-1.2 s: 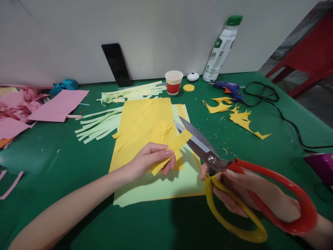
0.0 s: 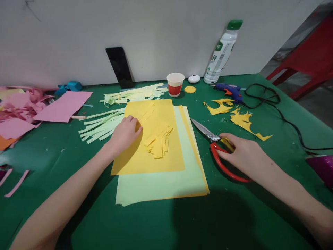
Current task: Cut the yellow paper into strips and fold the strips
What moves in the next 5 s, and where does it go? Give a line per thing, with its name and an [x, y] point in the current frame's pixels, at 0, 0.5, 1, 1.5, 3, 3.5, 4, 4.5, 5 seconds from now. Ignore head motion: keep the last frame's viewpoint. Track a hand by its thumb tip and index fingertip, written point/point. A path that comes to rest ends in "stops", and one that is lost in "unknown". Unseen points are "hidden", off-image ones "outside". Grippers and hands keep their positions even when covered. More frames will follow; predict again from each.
large scissors with red and yellow handles: [219, 141] [216, 140] [208, 138] stops
long yellow paper strip: [142, 120] [141, 121] [142, 121] [145, 127] [162, 158] [171, 155] [176, 152] [168, 140] [169, 149]
left hand: [141, 127]/[140, 126] [140, 130]/[137, 125] [139, 131]/[137, 128] [138, 133]/[138, 127] [173, 156]/[177, 157] [183, 160]/[187, 161] [179, 157]/[173, 178] [165, 141]/[167, 146] [172, 153]/[173, 154]
right hand: [216, 147]/[217, 137] [215, 147]/[218, 141] [202, 147]/[197, 149] [178, 141]/[175, 147] [172, 158]/[173, 153] [180, 150]/[184, 152] [171, 157]/[175, 156] [193, 141]/[195, 144] [178, 152]/[179, 158]

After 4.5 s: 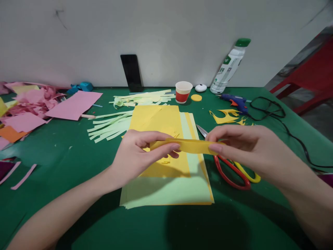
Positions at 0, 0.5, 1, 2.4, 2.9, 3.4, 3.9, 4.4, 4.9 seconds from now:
long yellow paper strip: [186, 146] [186, 155] [189, 164] [187, 166] [190, 165] [193, 155] [200, 143] [203, 142] [205, 143]
left hand: [180, 147]/[180, 151] [185, 159]/[186, 159] [190, 166]/[179, 167] [193, 169]/[198, 180] [193, 169]/[198, 182] [189, 166]/[190, 170] [181, 150]/[188, 152] [178, 145]/[185, 147] [180, 147]/[183, 151]
right hand: [205, 148]/[207, 151] [191, 158]/[191, 164] [187, 170]/[187, 173] [194, 158]/[200, 168] [193, 162]/[196, 171] [217, 144]/[222, 152] [232, 133]/[233, 141] [232, 140]/[238, 139] [234, 144]/[247, 143]

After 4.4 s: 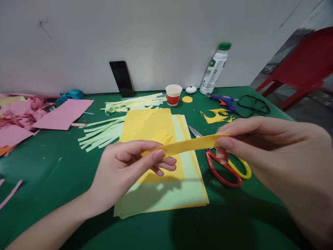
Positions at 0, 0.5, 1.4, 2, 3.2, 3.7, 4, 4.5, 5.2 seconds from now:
long yellow paper strip: [186, 146] [188, 147] [183, 146] [184, 173] [181, 165] [177, 160] [177, 174] [174, 171] [174, 170]
left hand: [163, 151]/[169, 152] [165, 152]/[169, 156] [164, 149]/[168, 156] [175, 165]/[161, 184] [162, 155]/[151, 175] [162, 151]/[164, 150] [171, 165]/[171, 171] stops
right hand: [212, 142]/[217, 141] [214, 146]/[223, 145] [203, 148]/[213, 147] [185, 173]/[199, 197] [180, 166]/[192, 194] [175, 158]/[174, 174] [183, 158]/[180, 161] [181, 159]/[179, 168] [180, 157]/[178, 166]

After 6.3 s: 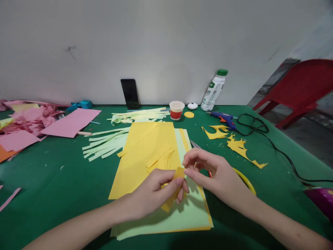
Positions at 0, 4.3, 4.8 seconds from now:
large scissors with red and yellow handles: [209, 161] [210, 203] [213, 198]
long yellow paper strip: [175, 185] [166, 176] [167, 176]
left hand: [185, 178]/[184, 200] [177, 177]/[175, 180] [175, 172]/[176, 179]
right hand: [184, 167]/[185, 170] [211, 216]/[189, 228] [211, 208]/[207, 232]

